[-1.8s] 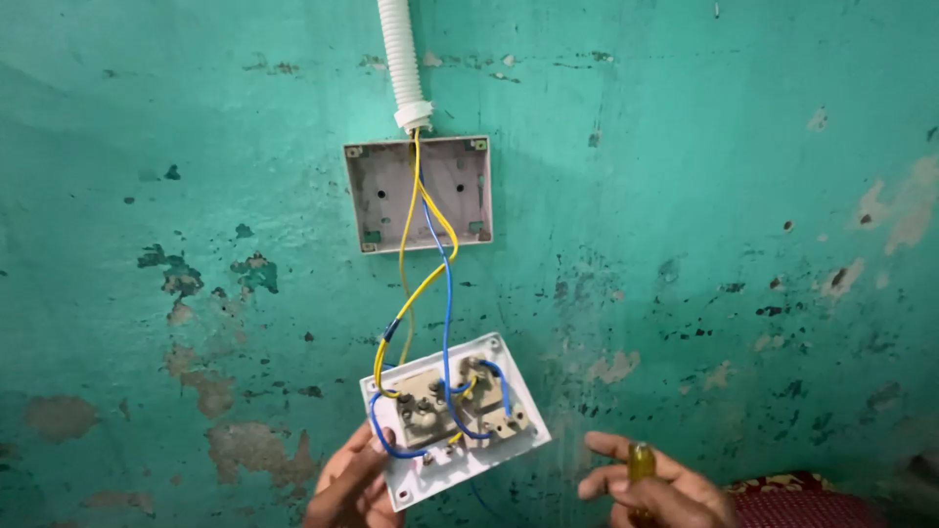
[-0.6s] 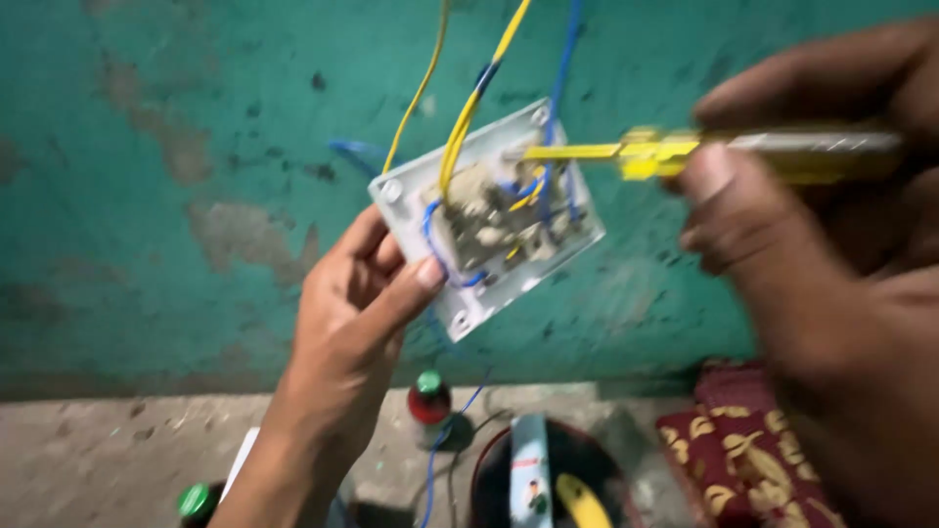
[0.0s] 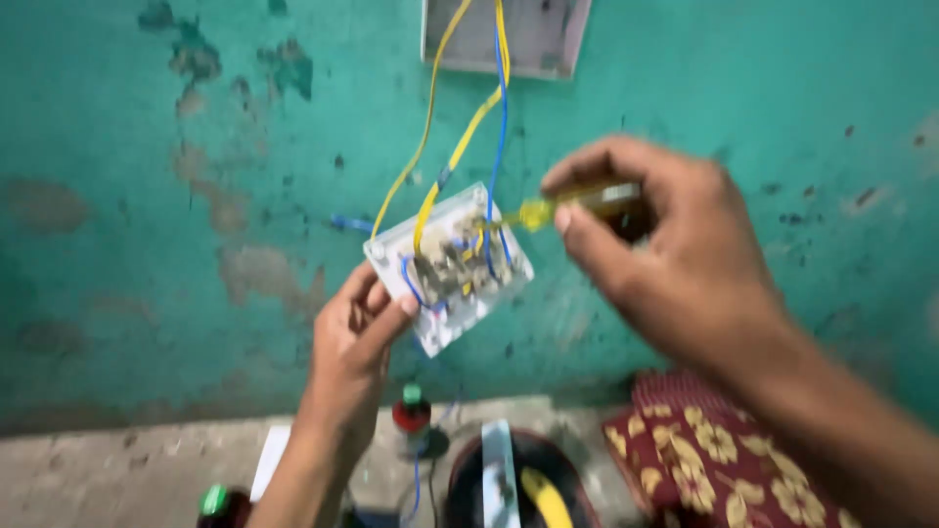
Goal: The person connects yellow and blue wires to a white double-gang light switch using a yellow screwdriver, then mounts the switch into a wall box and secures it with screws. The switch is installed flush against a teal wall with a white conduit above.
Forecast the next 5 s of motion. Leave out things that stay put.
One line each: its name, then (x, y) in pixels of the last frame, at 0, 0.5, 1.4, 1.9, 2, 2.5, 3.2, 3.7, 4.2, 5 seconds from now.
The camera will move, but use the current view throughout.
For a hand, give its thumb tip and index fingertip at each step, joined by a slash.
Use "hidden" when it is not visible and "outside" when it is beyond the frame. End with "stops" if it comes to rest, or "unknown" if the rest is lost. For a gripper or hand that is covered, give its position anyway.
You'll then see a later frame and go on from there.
white wired switch plate: (450, 268) (452, 241) (441, 304) (438, 308) (439, 307) (431, 308) (434, 314) stops
yellow screwdriver: (555, 210) (588, 201) (518, 259) (519, 273) (516, 271) (494, 293) (516, 284) (573, 265) (552, 274) (545, 308)
left hand: (415, 302)/(411, 256) (417, 274)/(416, 223) (398, 345)/(387, 276) (399, 354)/(384, 280) (397, 353)/(381, 281) (395, 349)/(374, 289) (399, 357)/(384, 290) (390, 356)/(374, 295) (394, 361)/(381, 299) (394, 361)/(379, 303)
right hand: (568, 218)/(554, 195) (605, 199)/(592, 172) (526, 268)/(520, 242) (523, 282)/(525, 250) (527, 284)/(519, 251) (531, 305)/(505, 282) (518, 302)/(508, 279) (576, 279)/(563, 248) (550, 292)/(540, 259) (546, 326)/(535, 295)

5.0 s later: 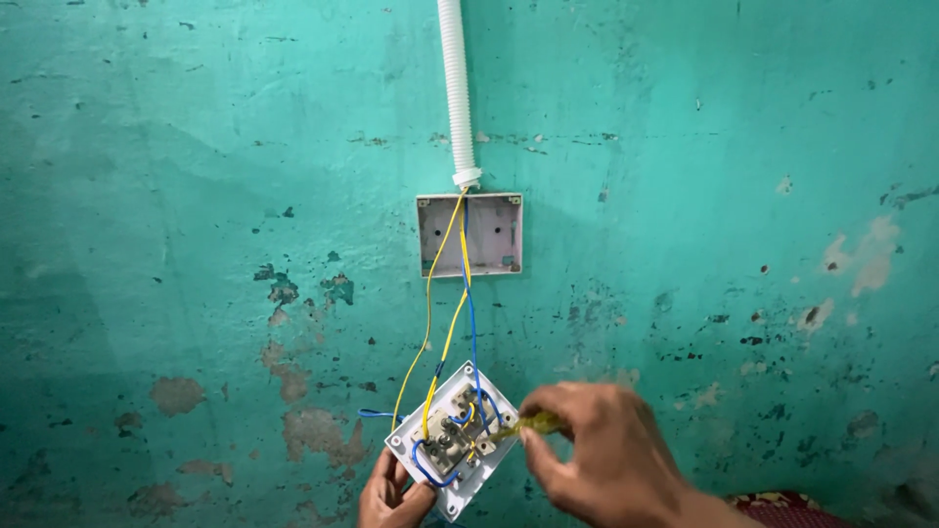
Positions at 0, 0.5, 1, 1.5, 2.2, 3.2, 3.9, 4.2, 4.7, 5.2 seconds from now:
white wired switch plate: (456, 440) (457, 442) (461, 440) (461, 441) (462, 437) (461, 437) (443, 433) stops
yellow screwdriver: (528, 424) (524, 446) (519, 461) (513, 455) (496, 427) (523, 416) (554, 426) (546, 413) (523, 421) (527, 420)
left hand: (426, 484)/(411, 432) (426, 485)/(411, 436) (429, 486)/(415, 434) (433, 487)/(416, 436) (440, 488)/(420, 430) (430, 482)/(412, 429) (409, 479)/(395, 417) (409, 477)/(395, 417) (409, 474)/(387, 418) (415, 472)/(402, 417)
right hand: (529, 438)/(521, 415) (528, 456)/(519, 434) (526, 473)/(515, 454) (517, 471)/(508, 447) (495, 441)/(491, 412) (522, 429)/(517, 404) (560, 437)/(556, 411) (554, 429)/(546, 400) (536, 435)/(525, 410) (573, 427)/(551, 418)

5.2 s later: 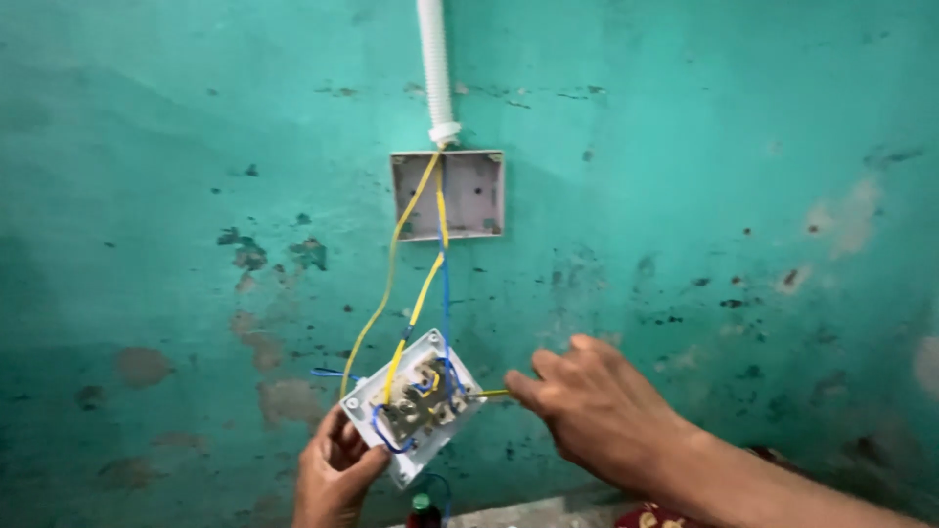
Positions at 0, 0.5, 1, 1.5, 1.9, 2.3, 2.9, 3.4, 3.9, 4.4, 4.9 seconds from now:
white wired switch plate: (412, 408) (415, 402) (418, 403) (426, 397) (420, 398) (414, 394) (453, 419) (451, 392) stops
yellow screwdriver: (502, 393) (494, 394) (504, 396) (502, 393) (488, 395) (495, 398) (509, 395) (522, 423) (537, 433) (531, 438) (524, 441)
left hand: (383, 449)/(370, 391) (385, 441)/(375, 392) (386, 438)/(384, 394) (404, 436)/(398, 392) (397, 437)/(392, 388) (380, 427)/(390, 388) (432, 455)/(424, 408) (427, 438)/(418, 383) (418, 423)/(423, 372) (421, 427)/(418, 371) (423, 429)/(423, 379)
right hand: (550, 400)/(528, 391) (533, 404)/(532, 393) (546, 408)/(533, 402) (536, 403)/(533, 402) (526, 408)/(531, 401) (512, 406)/(513, 406) (516, 402)/(519, 394) (533, 442)/(504, 409) (538, 461)/(506, 418) (543, 461)/(510, 429) (542, 463)/(513, 438)

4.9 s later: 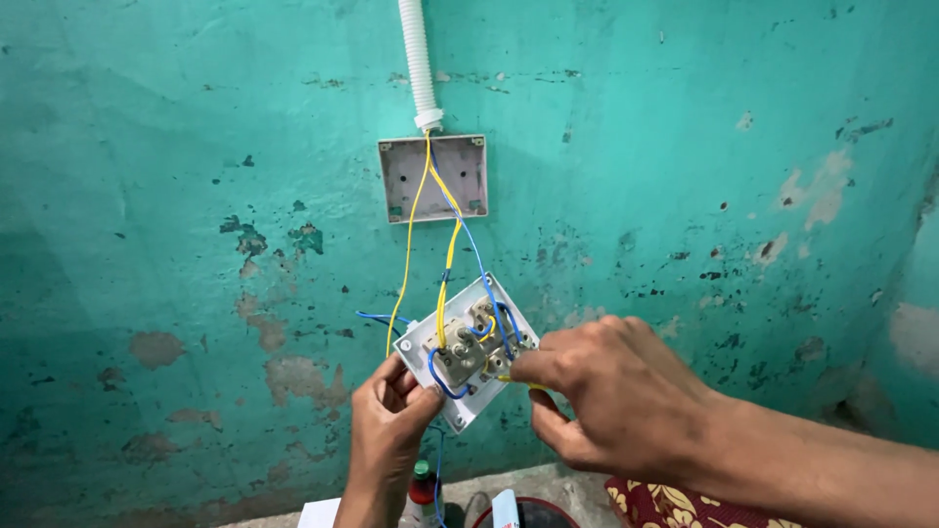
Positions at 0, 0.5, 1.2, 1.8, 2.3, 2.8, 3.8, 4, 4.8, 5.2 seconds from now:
white wired switch plate: (468, 352) (456, 359) (452, 363) (447, 356) (456, 351) (460, 354) (445, 353) stops
yellow screwdriver: (531, 384) (532, 387) (529, 387) (537, 385) (528, 391) (525, 393) (495, 402) (518, 410) (493, 404) (491, 401)
left hand: (440, 386)/(437, 344) (426, 391)/(417, 338) (421, 388)/(415, 341) (428, 390)/(412, 334) (430, 390)/(415, 336) (435, 391)/(421, 338) (431, 393)/(410, 341) (431, 396)/(411, 344) (434, 394)/(411, 341) (429, 390)/(404, 340)
right hand: (548, 402)/(522, 382) (528, 404)/(514, 385) (518, 405)/(517, 370) (532, 402)/(528, 365) (522, 412)/(515, 372) (533, 417)/(511, 376) (507, 428)/(517, 411) (502, 417)/(507, 401) (531, 419)/(520, 406) (499, 413)/(510, 414)

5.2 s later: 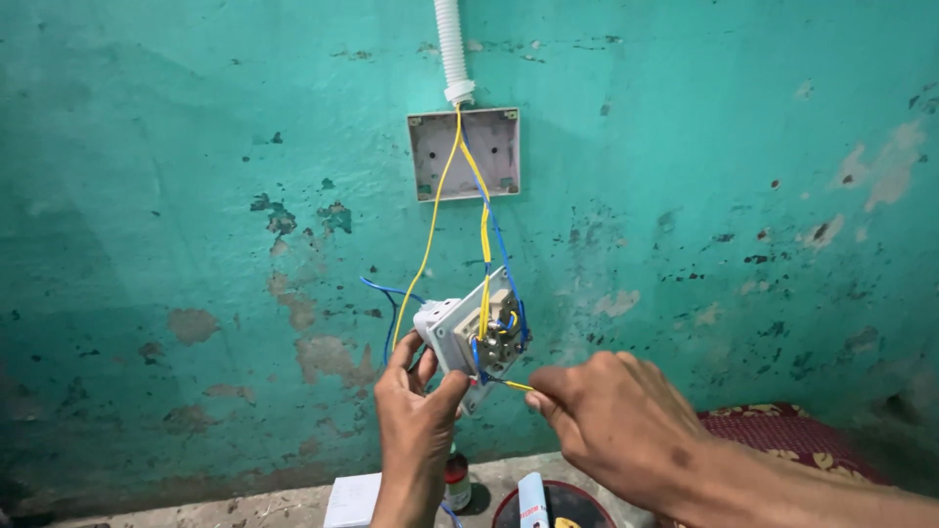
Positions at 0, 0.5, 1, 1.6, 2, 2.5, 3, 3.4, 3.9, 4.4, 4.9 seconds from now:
yellow screwdriver: (524, 389) (522, 391) (550, 353) (547, 353) (542, 354) (540, 351) (511, 349) (508, 345) (516, 352) (521, 350) (564, 331)
right hand: (532, 401)/(543, 402) (530, 386)/(536, 406) (544, 372)/(532, 339) (542, 373)/(525, 338) (531, 363)/(522, 347) (526, 363)/(521, 346) (532, 366)/(539, 354) (530, 363)/(538, 354) (531, 366)/(525, 356) (528, 349)/(533, 370) (556, 341)/(540, 315)

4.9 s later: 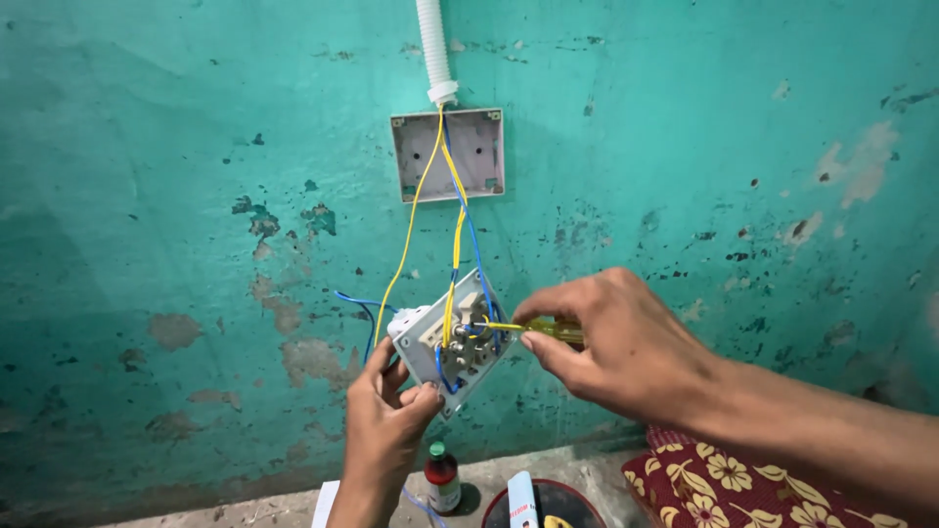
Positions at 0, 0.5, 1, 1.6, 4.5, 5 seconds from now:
white wired switch plate: (455, 342) (457, 341) (458, 341) (452, 342) hidden (505, 273)
yellow screwdriver: (538, 329) (527, 329) (514, 329) (478, 331) hidden hidden
right hand: (530, 339)/(516, 313) (540, 344)/(499, 318) (541, 334)/(498, 323) (522, 336)/(496, 333) unknown

